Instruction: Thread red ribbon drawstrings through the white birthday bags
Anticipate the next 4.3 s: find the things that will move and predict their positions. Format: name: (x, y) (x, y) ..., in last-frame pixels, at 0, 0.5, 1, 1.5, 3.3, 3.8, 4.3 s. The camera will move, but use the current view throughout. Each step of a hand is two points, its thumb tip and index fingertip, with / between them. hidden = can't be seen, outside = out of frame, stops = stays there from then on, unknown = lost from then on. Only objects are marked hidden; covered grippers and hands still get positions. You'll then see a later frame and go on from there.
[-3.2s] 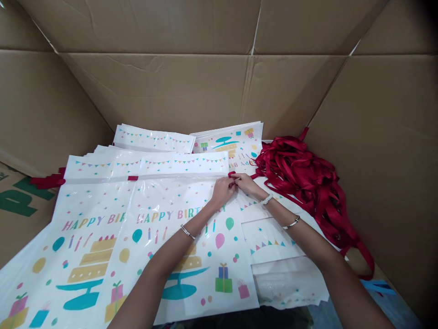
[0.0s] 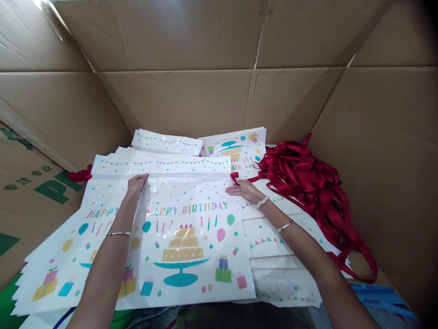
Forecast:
white Happy Birthday bag: (188, 226) (206, 219) (207, 217) (206, 217) (205, 222) stops
red ribbon drawstring: (235, 176) (251, 174) (250, 175) (249, 175) hidden (249, 177) (249, 177)
left hand: (149, 175)/(148, 177) (162, 168)/(164, 169) (167, 168)/(166, 168) (165, 165)/(166, 168) unknown
right hand: (236, 181)/(232, 182) (251, 179)/(250, 177) (249, 177)/(248, 177) (250, 179)/(249, 178) (250, 180)/(250, 178) (248, 180)/(248, 179) (247, 181)/(244, 182)

